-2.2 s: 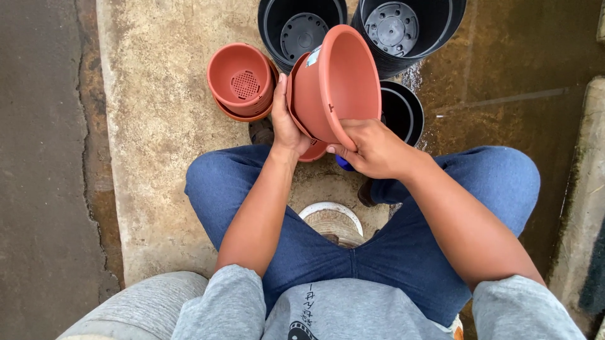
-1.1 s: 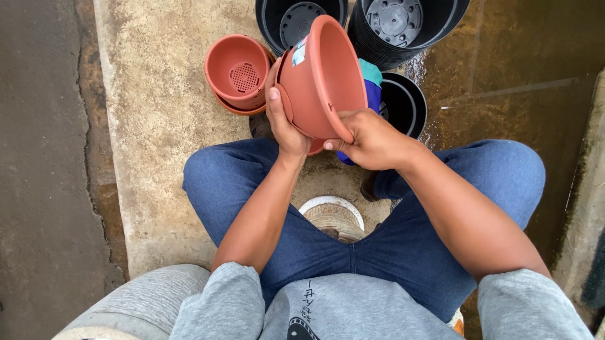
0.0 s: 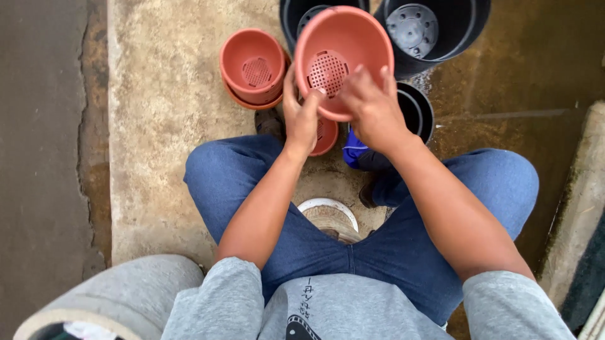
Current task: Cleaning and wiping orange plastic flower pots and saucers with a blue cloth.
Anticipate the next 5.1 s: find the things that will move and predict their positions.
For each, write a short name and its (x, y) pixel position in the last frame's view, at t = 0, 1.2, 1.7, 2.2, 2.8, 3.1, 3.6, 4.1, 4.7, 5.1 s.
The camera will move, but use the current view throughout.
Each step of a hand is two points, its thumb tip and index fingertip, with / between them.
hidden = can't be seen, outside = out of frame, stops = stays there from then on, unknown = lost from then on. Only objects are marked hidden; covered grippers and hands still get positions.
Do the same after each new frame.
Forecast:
orange plastic pot with attached saucer: (343, 62) (254, 61) stops
orange plastic pot with white sticker: (321, 134) (317, 134) (306, 121) (357, 102) (353, 93) (346, 96) (349, 89) (354, 73) (363, 77) (363, 75)
orange scalloped plastic saucer: hidden hidden hidden (383, 109) (408, 93) (395, 122) (387, 118) hidden hidden hidden
blue, teal and black cloth: (361, 149) (361, 149) (361, 149) (361, 149) (361, 149) (361, 149) (363, 139) (366, 127) (358, 121) (364, 108)
left hand: (318, 91)/(299, 63) (284, 94)/(263, 94) (312, 150)/(309, 131) (341, 111)/(334, 125) (328, 77)/(334, 91) (310, 70)/(323, 82) (305, 58)/(325, 70) (316, 73)/(334, 86) (329, 81)/(340, 94) (325, 71)/(338, 99)
right hand: (359, 108)/(340, 92) (320, 169)/(322, 166) (320, 148)/(319, 148) (393, 109)/(407, 72) (375, 121)/(429, 56) (382, 133)/(413, 100) (363, 130)/(366, 121) (366, 147)/(378, 122) (336, 135)/(367, 81) (337, 136)/(354, 89)

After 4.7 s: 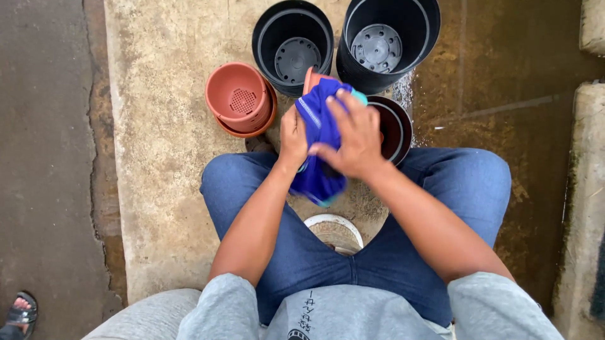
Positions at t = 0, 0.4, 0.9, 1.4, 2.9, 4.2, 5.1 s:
blue, teal and black cloth: (323, 137) (327, 125) (328, 139) (331, 156) (324, 138) (331, 130) (330, 130)
left hand: (297, 105)/(310, 115) (291, 97)/(309, 119) (291, 100)/(304, 122) (301, 95)/(312, 120) (299, 102)/(309, 126) (306, 107)/(313, 130) (311, 105)/(313, 128)
right hand: (308, 152)/(329, 100) (310, 153)/(319, 109) (314, 148)/(325, 105) (317, 135)/(324, 94) (319, 128)/(328, 93) (320, 126)/(342, 80) (320, 157)/(309, 125)

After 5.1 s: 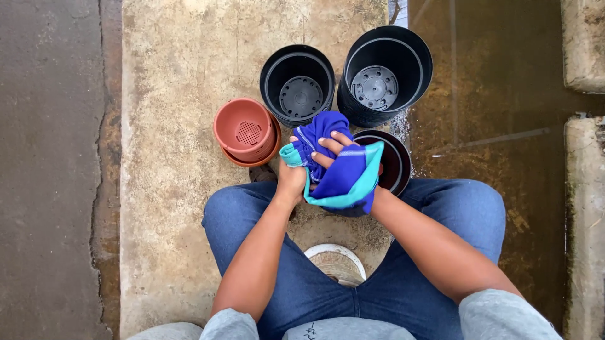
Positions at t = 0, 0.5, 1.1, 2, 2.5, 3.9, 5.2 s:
orange plastic pot with white sticker: hidden (348, 163) (314, 140) (295, 132) (331, 131) (321, 141) (310, 155)
blue, teal and black cloth: (333, 162) (375, 129) (374, 135) (341, 167) (424, 132) (343, 193) (357, 155)
left hand: (315, 141)/(317, 162) (319, 158)/(316, 181) (264, 131)/(295, 145) (255, 127)/(270, 124) (275, 117)/(294, 111) (287, 167)/(299, 177) (270, 146)/(289, 158)
right hand: (323, 188)/(313, 158) (352, 166)/(347, 137) (326, 177)/(325, 150) (319, 189)/(324, 164) (373, 161)/(385, 139) (355, 149)/(347, 153) (359, 142)/(368, 124)

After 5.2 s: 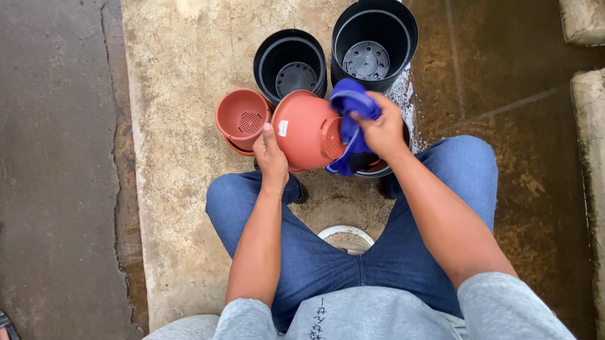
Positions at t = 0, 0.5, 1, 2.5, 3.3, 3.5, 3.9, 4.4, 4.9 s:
orange plastic pot with white sticker: (306, 130) (310, 129) (309, 134) (299, 118) (300, 109) (307, 122) (326, 173) (344, 150) (318, 130)
blue, teal and black cloth: (353, 126) (354, 127) (345, 106) (354, 99) (347, 154) (384, 120) (338, 141) (376, 124) (377, 132)
left hand: (267, 125)/(287, 135) (271, 131)/(292, 136) (266, 133)/(284, 128) (255, 120)/(271, 115) (246, 110)/(268, 103) (252, 111)/(275, 107) (304, 140)/(315, 166) (317, 145)/(311, 165) (255, 113)/(284, 128)
right hand: (353, 113)/(359, 94) (348, 114)/(353, 101) (353, 110)/(350, 99) (344, 139)/(346, 125) (348, 137)/(345, 125) (367, 127)/(364, 120) (323, 163)/(326, 161) (366, 109)/(375, 117) (362, 129)/(357, 115)

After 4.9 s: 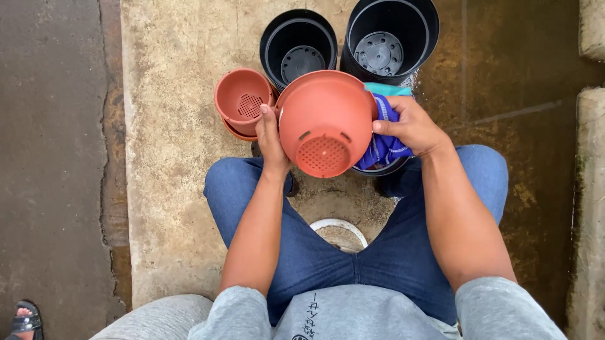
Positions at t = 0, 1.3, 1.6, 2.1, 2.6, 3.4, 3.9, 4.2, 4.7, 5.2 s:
orange plastic pot with white sticker: (324, 123) (353, 108) (355, 112) (355, 109) (368, 116) (341, 135) (338, 123) (350, 112) (349, 99) (335, 123)
blue, teal and black cloth: (386, 130) (330, 140) (365, 104) (338, 142) (386, 97) (348, 132) (346, 154) (370, 101) (372, 98) (353, 102)
left hand: (259, 99)/(289, 117) (340, 141)/(311, 90) (344, 140)/(325, 87) (332, 161)/(305, 92) (343, 147)/(324, 91) (340, 136)/(328, 97) (347, 149)/(323, 98) (349, 139)/(318, 90) (358, 145)/(321, 88) (336, 127)/(314, 88)
right hand: (370, 126)/(366, 110) (328, 164)/(325, 132) (369, 104)/(375, 94) (343, 151)/(343, 155) (364, 132)/(358, 122) (339, 132)/(334, 128) (338, 151)/(344, 144) (325, 147)/(333, 147) (327, 134)/(334, 134) (357, 107)/(355, 104)

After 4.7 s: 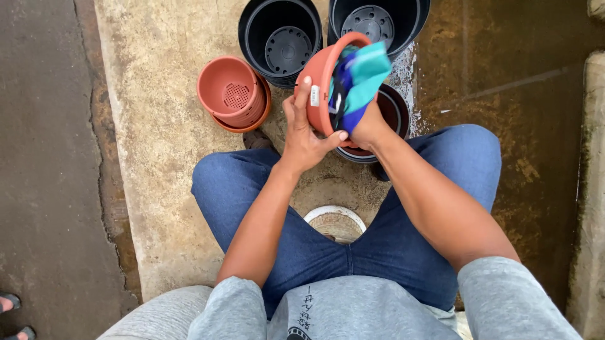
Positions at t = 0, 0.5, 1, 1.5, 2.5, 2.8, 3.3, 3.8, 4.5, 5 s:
orange plastic pot with white sticker: (335, 87) (321, 113) (325, 108) (323, 86) (356, 101) (345, 108) (324, 94) (285, 77) (300, 85) (297, 86)
blue, teal and black cloth: (358, 85) (341, 88) (340, 139) (406, 64) (355, 109) (343, 148) (382, 80) (351, 128) (385, 125) (384, 124)
left hand: (347, 135)/(304, 77) (322, 119)/(297, 76) (337, 142)/(307, 86) (312, 124)/(279, 68) (349, 161)/(313, 84) (330, 157)/(308, 83) (333, 145)/(295, 77) (314, 131)/(256, 74) (325, 113)/(279, 73) (323, 108)/(279, 75)
right hand: (312, 126)/(321, 126) (345, 93)/(343, 91) (329, 141)/(324, 131) (431, 11)/(391, 45) (310, 141)/(320, 137) (344, 146)/(346, 141) (374, 108)/(369, 99) (365, 130)/(363, 130) (370, 137)/(379, 121) (355, 128)/(350, 121)

